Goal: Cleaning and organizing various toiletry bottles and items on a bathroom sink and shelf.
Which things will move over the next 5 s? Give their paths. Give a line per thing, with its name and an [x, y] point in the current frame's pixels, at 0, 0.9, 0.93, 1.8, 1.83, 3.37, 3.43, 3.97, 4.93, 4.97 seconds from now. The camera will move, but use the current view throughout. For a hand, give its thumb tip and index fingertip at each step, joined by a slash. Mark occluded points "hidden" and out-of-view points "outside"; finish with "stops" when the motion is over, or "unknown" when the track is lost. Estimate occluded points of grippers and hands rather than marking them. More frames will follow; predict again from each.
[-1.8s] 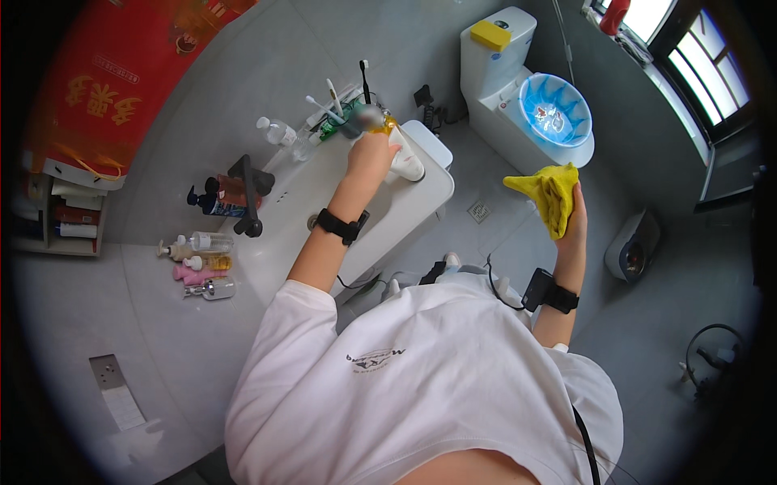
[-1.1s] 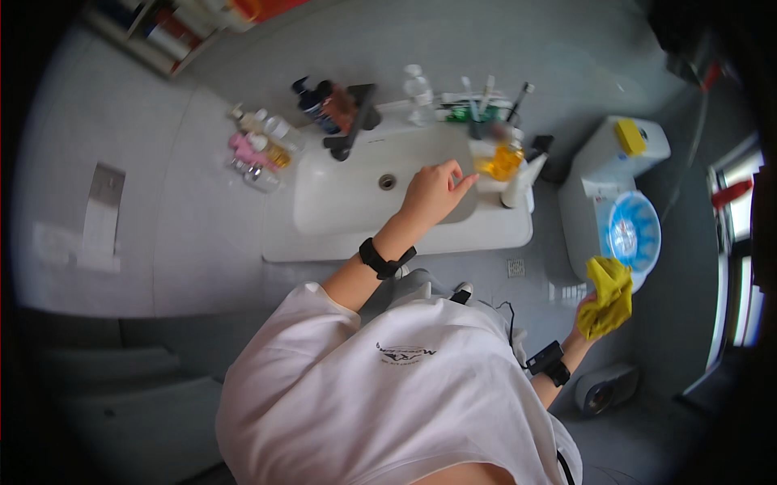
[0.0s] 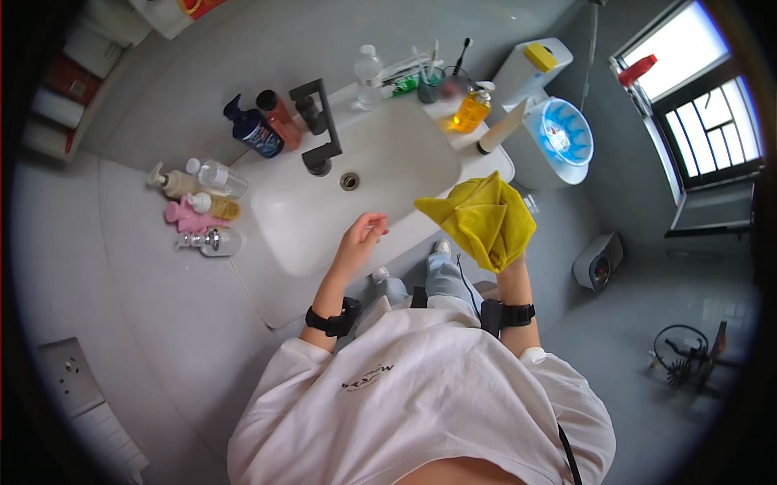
yellow cleaning cloth: hidden [470, 210] [464, 209] [370, 204] [353, 207] [309, 181] [310, 175] [330, 164] [585, 232] [590, 232]
chrome pump dispenser: [214, 241] [208, 241] [209, 239] [288, 244] [292, 244] [277, 239] [287, 243] [369, 248] [464, 177] [471, 172]
left hand: [382, 221]/[385, 217] [225, 225]/[201, 249] [226, 225]/[202, 248] [276, 240]/[263, 227] [286, 234]/[271, 220] [318, 222]/[289, 207] [329, 228]/[291, 205] [379, 244]/[344, 210] [456, 196]/[439, 163] [465, 191]/[450, 159]

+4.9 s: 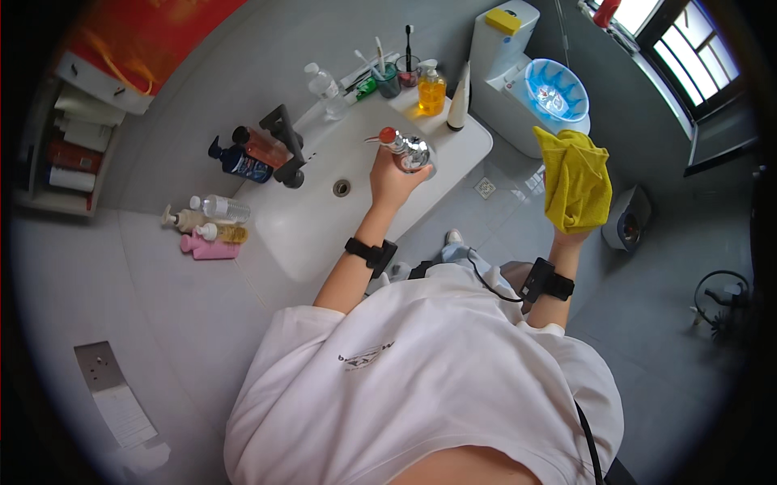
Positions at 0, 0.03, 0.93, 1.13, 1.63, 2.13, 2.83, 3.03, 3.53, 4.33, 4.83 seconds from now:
yellow cleaning cloth: [574, 179] [581, 179] [574, 145] [572, 137] [497, 139] [458, 189] [426, 171] [460, 180] [414, 166] [339, 147] [314, 175]
chrome pump dispenser: [412, 152] [420, 145] [461, 127] stops
slim pale yellow bottle with white pump: [226, 233] [226, 233] [226, 233] [226, 233] [226, 233] [228, 226] [369, 154] [369, 154] [364, 165] [335, 180] [301, 169]
left hand: [424, 174]/[399, 146] [434, 166]/[410, 139] [471, 152]/[445, 123] [467, 163]/[431, 130] [221, 233]/[204, 242] [216, 221]/[215, 225] [322, 223]/[304, 205] [355, 204]/[337, 182] [357, 180]/[352, 170] [327, 174]/[362, 190] [294, 196]/[330, 205]

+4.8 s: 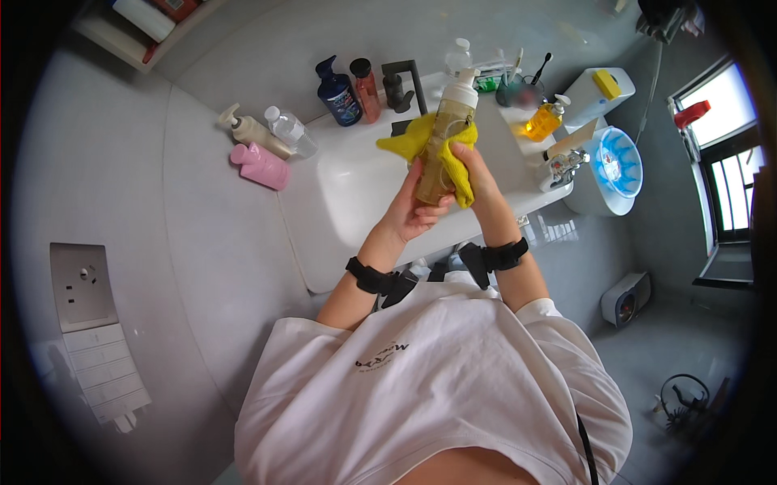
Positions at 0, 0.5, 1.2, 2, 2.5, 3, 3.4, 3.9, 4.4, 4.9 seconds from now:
yellow cleaning cloth: [446, 150] [430, 159] [446, 195] [630, 251] [635, 259] hidden hidden hidden [511, 195] [413, 152]
slim pale yellow bottle with white pump: [447, 139] [397, 152] [427, 196] [523, 131] [546, 134] [541, 137] [549, 141] stops
pink bottle: [261, 166] [261, 166] [261, 166] [261, 166] [261, 166] [261, 166] [261, 166] [267, 169] [288, 178] [387, 176]
left hand: [415, 161]/[450, 187] [415, 166]/[407, 144] [449, 203]/[435, 173] [529, 144]/[515, 124] [549, 147]/[538, 130] [542, 153]/[529, 129] [417, 167]/[405, 163] [255, 155]/[226, 148] [278, 164]/[261, 171] [387, 157]/[369, 157]
right hand: [455, 142]/[443, 137] [414, 188]/[430, 152] [453, 171]/[432, 169] [650, 259]/[638, 232] [656, 269]/[648, 245] unknown

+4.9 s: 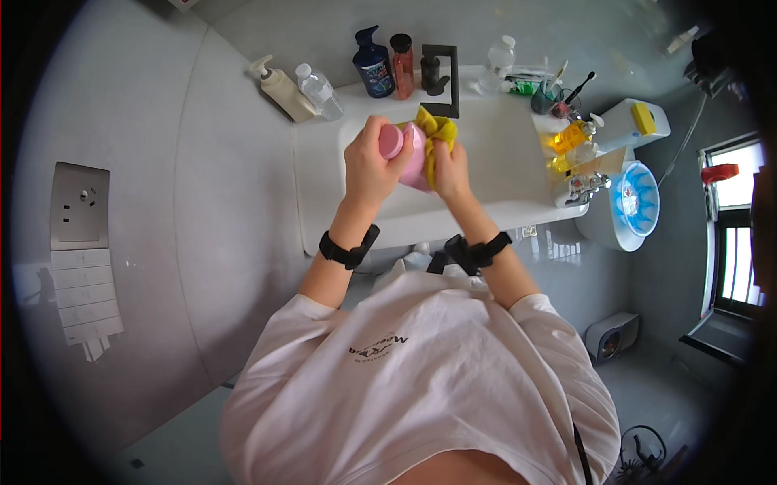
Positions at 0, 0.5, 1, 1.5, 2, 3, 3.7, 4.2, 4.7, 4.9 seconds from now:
yellow cleaning cloth: [437, 136] [454, 130] [469, 157] [473, 156] [467, 153] [477, 198] [574, 245] [614, 270] [624, 258] [621, 251]
pink bottle: [406, 153] [428, 146] [427, 156] [429, 130] [478, 106] [402, 153] [526, 155] [556, 116] [567, 109] [565, 100]
left hand: [409, 133]/[391, 129] [421, 120]/[400, 115] [391, 108]/[377, 108] [362, 114]/[359, 119] [451, 147]/[438, 144] [384, 143]/[367, 152] [525, 145]/[505, 137] [565, 107]/[553, 95] [579, 108]/[570, 80] [573, 108]/[563, 80]
right hand: [432, 147]/[427, 140] [454, 147]/[446, 137] [460, 121]/[445, 143] [500, 132]/[476, 128] [491, 130]/[470, 128] [504, 169]/[479, 167] [612, 241]/[594, 225] [643, 274]/[632, 257] [649, 260]/[639, 244] [644, 245]/[632, 229]

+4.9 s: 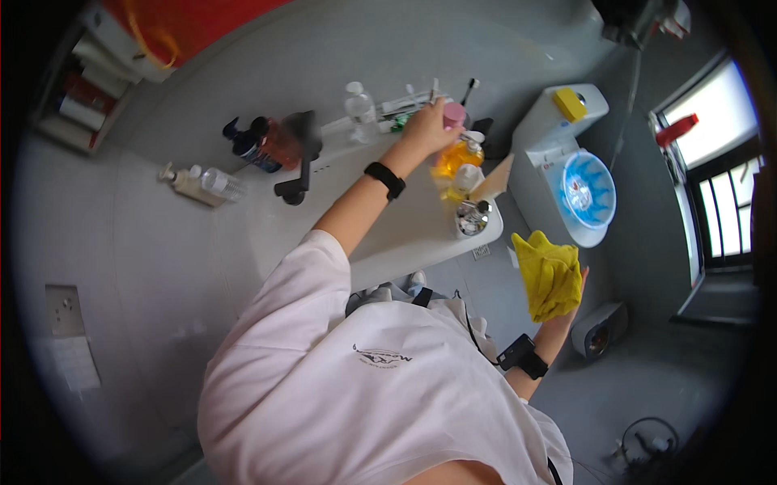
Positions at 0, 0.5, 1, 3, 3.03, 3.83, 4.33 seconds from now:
yellow cleaning cloth: [549, 275] [546, 244] [488, 289] [332, 244] [336, 243] [266, 199] [261, 224]
beige pump bottle: [193, 188] [193, 188] [201, 179] [241, 223] [245, 227] [243, 205] [228, 210]
left hand: [460, 130]/[446, 101] [295, 231]/[296, 227] [208, 170]/[183, 175] [237, 217]/[220, 198] [254, 228]/[228, 201] [261, 206]/[255, 185] [239, 206]/[243, 190]
right hand: [578, 262]/[559, 248] [480, 181]/[454, 174] [434, 188]/[415, 172] [338, 209]/[318, 206] [340, 210]/[321, 206] [268, 231]/[269, 204] [258, 248]/[255, 216]

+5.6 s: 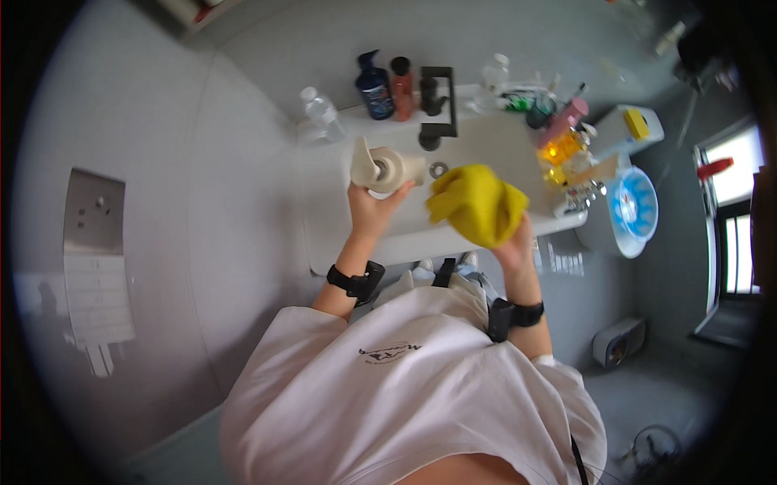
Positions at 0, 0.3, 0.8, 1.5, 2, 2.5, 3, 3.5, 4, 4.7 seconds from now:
yellow cleaning cloth: [477, 205] [543, 202] [530, 209] [533, 206] [555, 236] [555, 233] [437, 193] [431, 215] [470, 173] [458, 200]
beige pump bottle: [391, 170] [293, 168] [293, 152] stops
dark blue pump bottle: [375, 90] [375, 90] [375, 90] [375, 90] [372, 90] [348, 106] [387, 173] [381, 170] [389, 197] [415, 147]
left hand: [406, 186]/[380, 154] [312, 163]/[282, 156] [310, 146]/[282, 146] [362, 160]/[342, 155] [384, 96]/[359, 80] [362, 105]/[338, 101] [411, 183]/[385, 151] [405, 174]/[380, 149] [414, 189]/[401, 159] [419, 129]/[389, 109]
right hand: [516, 197]/[495, 182] [577, 212]/[551, 180] [578, 237]/[560, 202] [573, 237]/[557, 203] [578, 266]/[569, 232] [567, 260]/[558, 228] [458, 154]/[446, 128] [418, 190]/[408, 159] [465, 132]/[455, 109] [424, 183]/[429, 159]

